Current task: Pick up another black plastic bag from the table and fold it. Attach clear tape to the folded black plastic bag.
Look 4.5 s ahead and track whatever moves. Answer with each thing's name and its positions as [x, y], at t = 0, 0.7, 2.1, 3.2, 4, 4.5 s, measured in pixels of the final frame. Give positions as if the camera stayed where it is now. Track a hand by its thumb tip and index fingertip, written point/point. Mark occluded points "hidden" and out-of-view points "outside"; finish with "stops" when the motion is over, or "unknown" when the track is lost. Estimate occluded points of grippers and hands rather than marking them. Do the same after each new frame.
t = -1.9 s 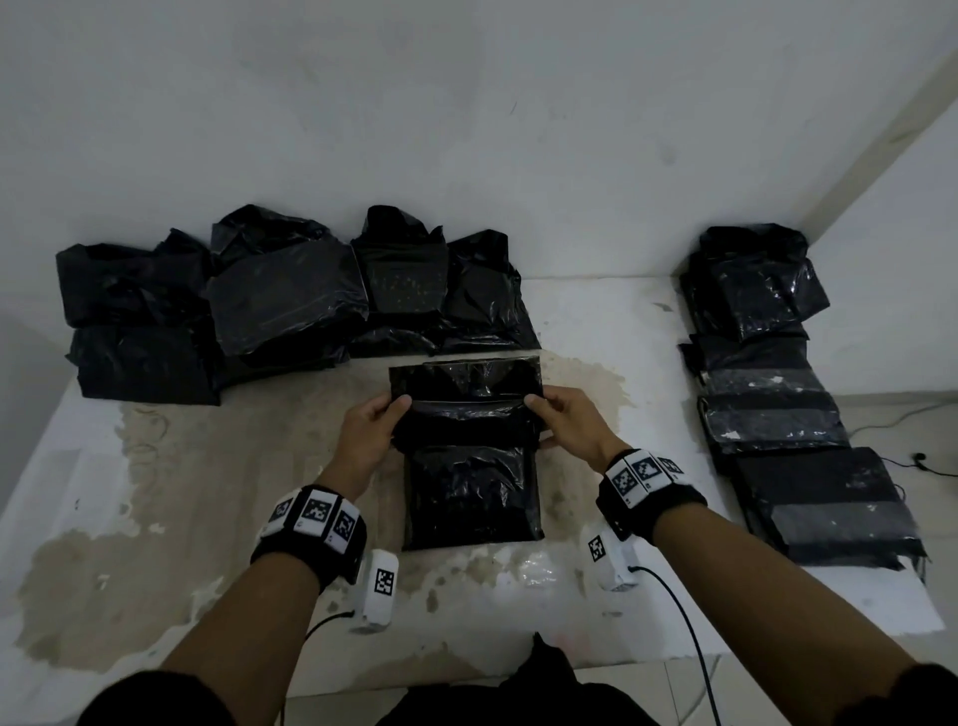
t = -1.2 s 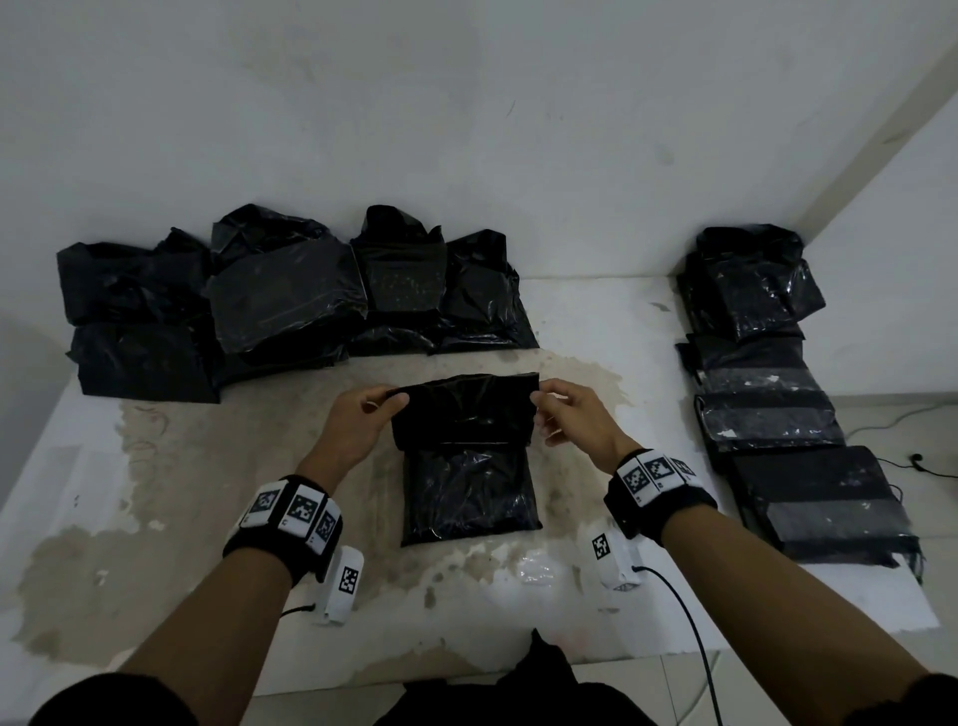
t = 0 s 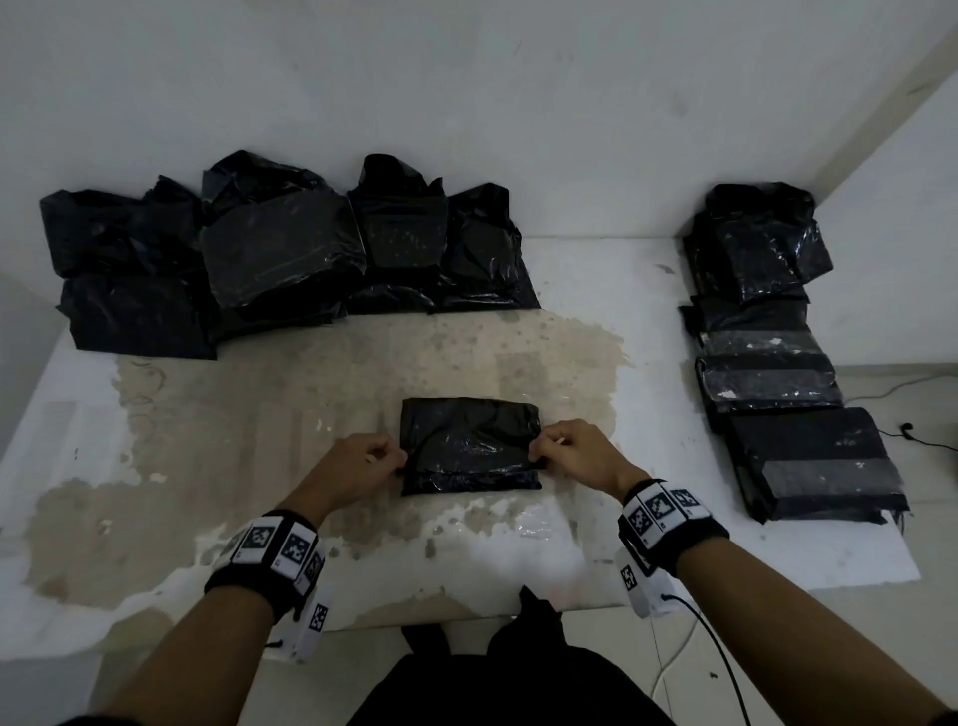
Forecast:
strip of clear tape: hidden hidden hidden [568, 426] [590, 469] [594, 439]
left hand: [401, 453]/[401, 469] [468, 454]/[456, 406] [488, 471]/[481, 427] [490, 473]/[485, 430] [513, 469]/[508, 423] [583, 481]/[580, 477]
right hand: [533, 444]/[534, 462] [528, 417]/[522, 392] [563, 411]/[568, 389] [565, 414]/[568, 402] [588, 439]/[584, 443] [603, 400]/[596, 402]

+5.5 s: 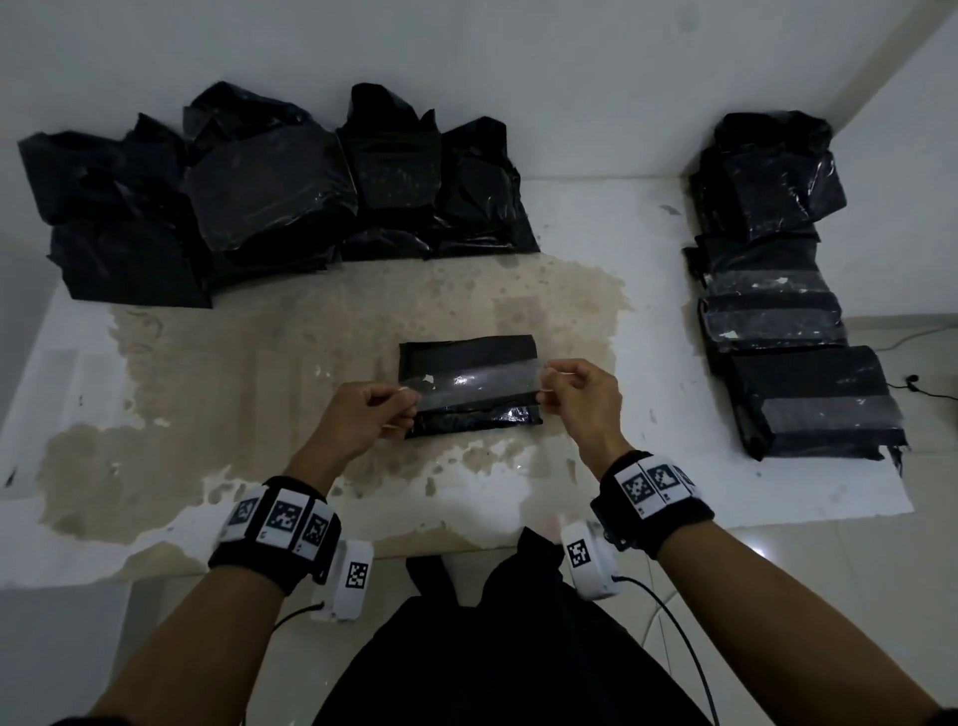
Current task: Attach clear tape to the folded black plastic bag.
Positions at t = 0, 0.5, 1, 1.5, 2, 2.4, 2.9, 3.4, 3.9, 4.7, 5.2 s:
black plastic bag: [470, 385] [470, 385] [470, 385] [470, 385] [470, 385] [470, 385] [470, 385] [466, 381] [464, 380] [499, 368] [526, 360]
strip of clear tape: [476, 385] [473, 393] [471, 403] [470, 406] [472, 403] [472, 399] [470, 405] [471, 405] [470, 401] [500, 387] [523, 379]
left hand: [411, 394]/[416, 397] [404, 394]/[412, 401] [407, 402]/[408, 409] [401, 409]/[403, 413] [389, 407]/[391, 413] [466, 441]/[456, 399] [453, 447]/[441, 402] [459, 446]/[438, 403] [463, 445]/[436, 402] [439, 365]/[460, 392] [485, 349]/[488, 378]
right hand: [549, 375]/[546, 368] [550, 373]/[546, 380] [543, 393]/[537, 391] [540, 393]/[536, 393] [548, 388]/[545, 377] [469, 445]/[471, 403] [484, 444]/[497, 398] [528, 410]/[534, 402] [516, 381]/[507, 410] [564, 369]/[528, 380] [563, 357]/[555, 374]

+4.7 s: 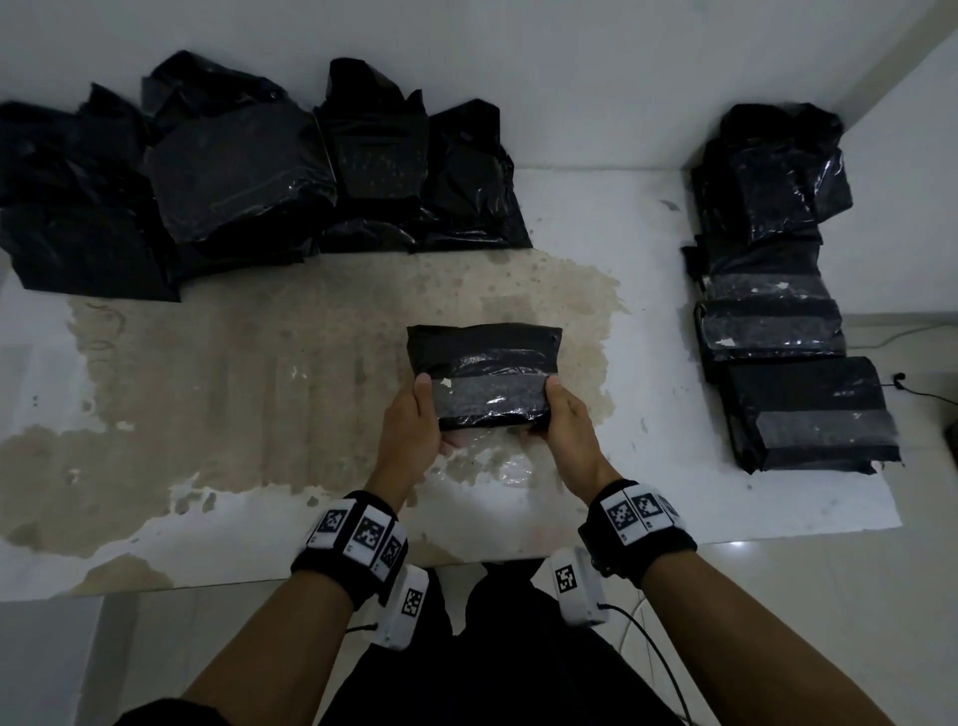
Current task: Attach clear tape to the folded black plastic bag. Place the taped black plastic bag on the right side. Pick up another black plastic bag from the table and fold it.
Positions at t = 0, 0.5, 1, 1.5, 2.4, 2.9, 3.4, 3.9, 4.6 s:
black plastic bag: [485, 376] [512, 369] [524, 364] [612, 351] [759, 277] [775, 284] [761, 277] [769, 272] [776, 272]
strip of clear tape: [486, 395] [510, 389] [524, 387] [615, 372] [756, 293] [772, 295] [763, 292] [771, 290] [784, 287]
black plastic bag: [784, 175] [784, 175] [784, 175] [784, 175] [784, 175] [786, 170] [775, 140] [549, 335] [562, 396]
left hand: [421, 373]/[444, 399] [470, 358]/[473, 386] [483, 363]/[481, 378] [568, 349]/[577, 361] [620, 349]/[603, 335] [770, 187]/[718, 205] [722, 141]/[718, 158] [501, 340]/[500, 340] [520, 403]/[518, 397]
right hand: [554, 378]/[516, 388] [553, 368]/[545, 382] [579, 370]/[571, 387] [693, 355]/[658, 361] [776, 264]/[819, 256] [758, 272]/[804, 265] [759, 270]/[806, 263] [759, 280]/[792, 263] [601, 393]/[605, 392]

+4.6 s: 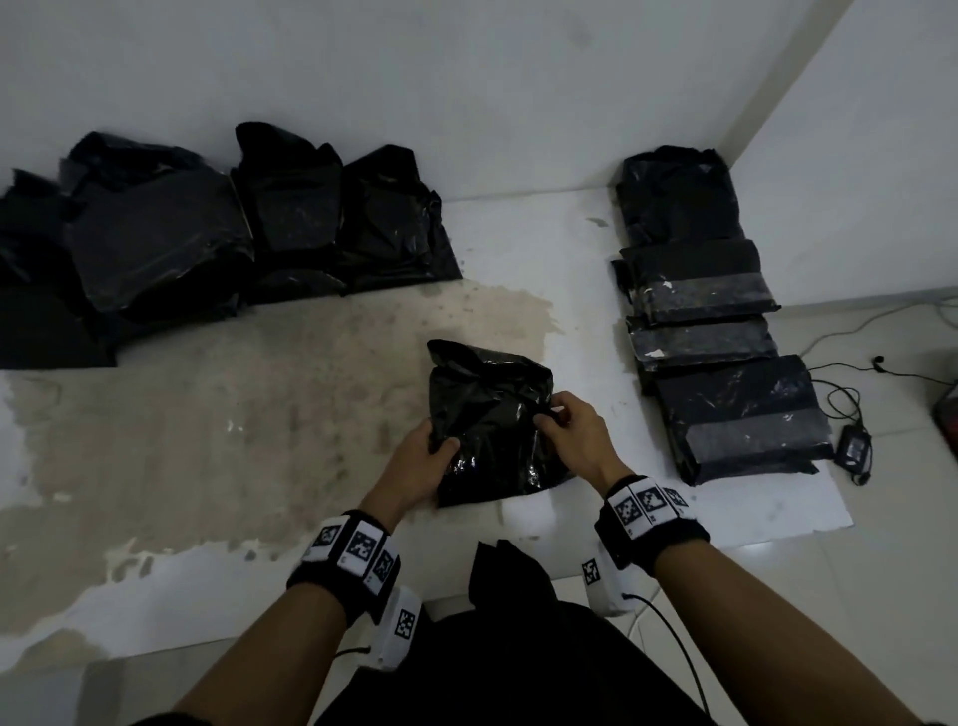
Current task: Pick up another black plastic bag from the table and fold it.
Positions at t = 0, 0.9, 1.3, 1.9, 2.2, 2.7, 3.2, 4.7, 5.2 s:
black plastic bag: [494, 424] [542, 425] [550, 417] [554, 420] [545, 416] [540, 411] [537, 408] [539, 412] [541, 391]
left hand: [454, 434]/[454, 428] [498, 433]/[476, 419] [499, 417]/[473, 380] [481, 352]/[482, 351] [454, 340]/[458, 360] [460, 332]/[454, 330] [474, 341]/[442, 338] [462, 351]/[483, 360] [457, 341]/[476, 342]
right hand: [536, 417]/[540, 414] [558, 367]/[555, 355] [580, 337]/[578, 344] [582, 364]/[582, 357] [588, 333]/[585, 343] [591, 294]/[592, 294] [548, 350]/[561, 368] [568, 371]/[561, 375] [589, 303]/[586, 331]

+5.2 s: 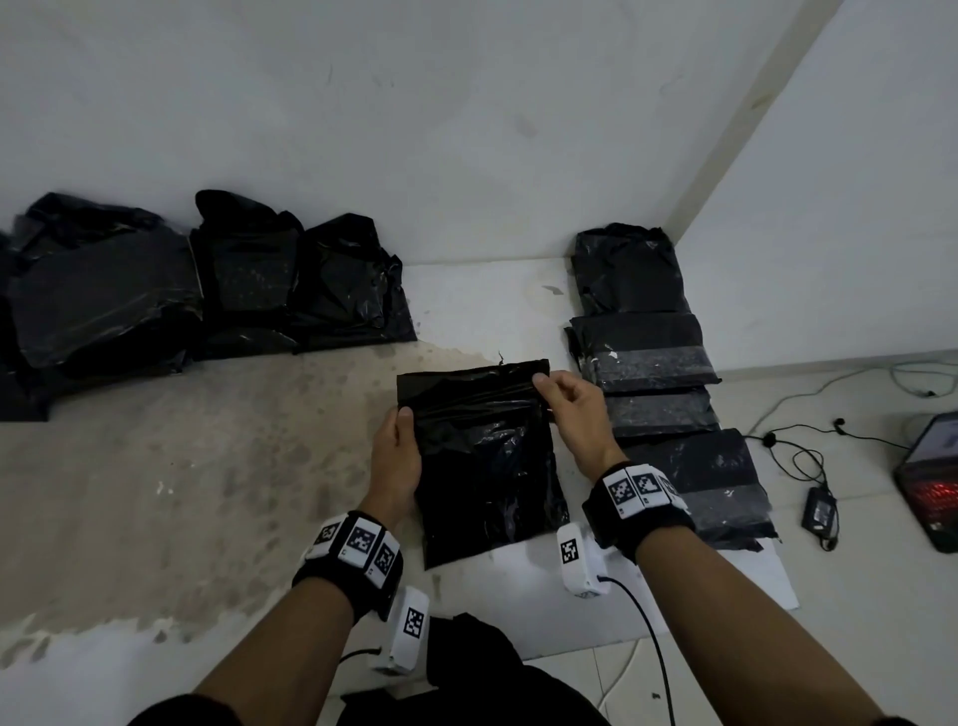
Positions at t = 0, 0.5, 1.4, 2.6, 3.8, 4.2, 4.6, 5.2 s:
black plastic bag: [484, 461] [497, 467] [488, 466] [496, 485] [481, 490] [483, 491] [486, 490] [497, 488]
left hand: [404, 406]/[425, 407] [473, 432]/[439, 410] [419, 378]/[432, 389] [416, 428]/[432, 445] [438, 533]/[467, 485] [455, 540]/[436, 496] [455, 546]/[424, 504] [355, 469]/[348, 429]
right hand: [533, 374]/[532, 400] [551, 378]/[543, 391] [538, 366]/[539, 367] [553, 396]/[545, 412] [503, 477]/[500, 450] [495, 511]/[517, 464] [520, 512]/[553, 471] [468, 537]/[472, 484]

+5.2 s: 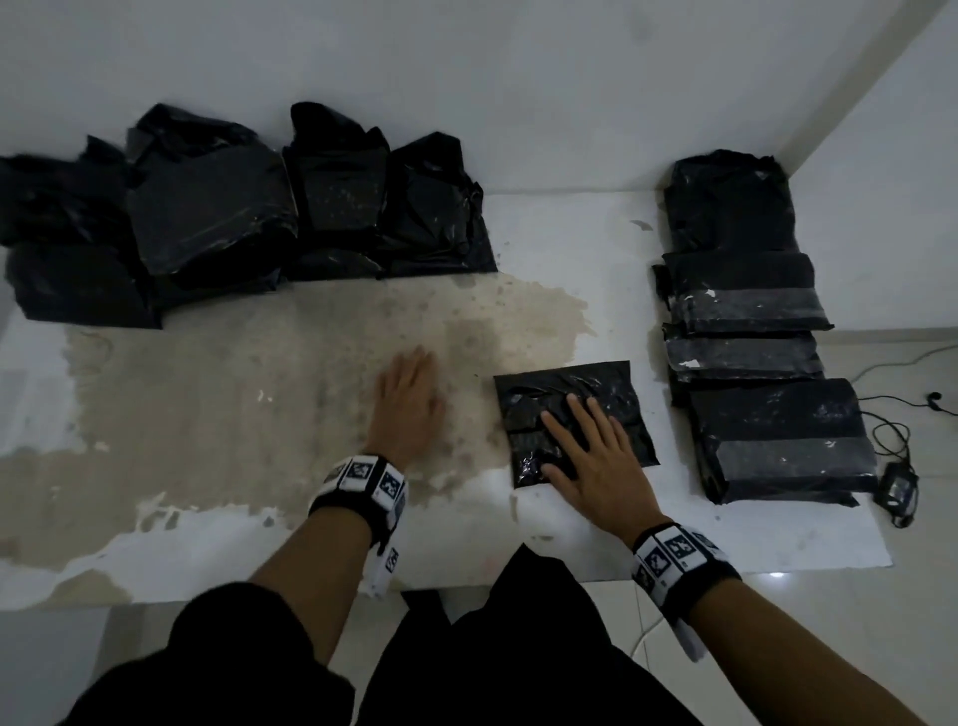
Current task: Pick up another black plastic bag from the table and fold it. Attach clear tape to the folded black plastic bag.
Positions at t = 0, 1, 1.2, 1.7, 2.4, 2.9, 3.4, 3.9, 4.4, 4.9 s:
strip of clear tape: hidden hidden hidden [470, 413] [567, 389] [571, 409] [571, 418] stops
left hand: [437, 392]/[430, 353] [461, 375]/[455, 381] [465, 386]/[458, 378] [471, 390]/[479, 377] [502, 360]/[503, 363] [501, 414]/[500, 416] [502, 421]/[505, 427] [504, 424]/[503, 427] [502, 424]/[498, 430] [572, 466]/[562, 418]
right hand: [545, 464]/[550, 415] [546, 462]/[555, 415] [547, 463]/[555, 417] [535, 457]/[538, 427] [633, 406]/[606, 409] [638, 405]/[631, 409] [640, 415]/[633, 421] [638, 414]/[632, 422] [641, 410]/[655, 415] [575, 459]/[579, 416]

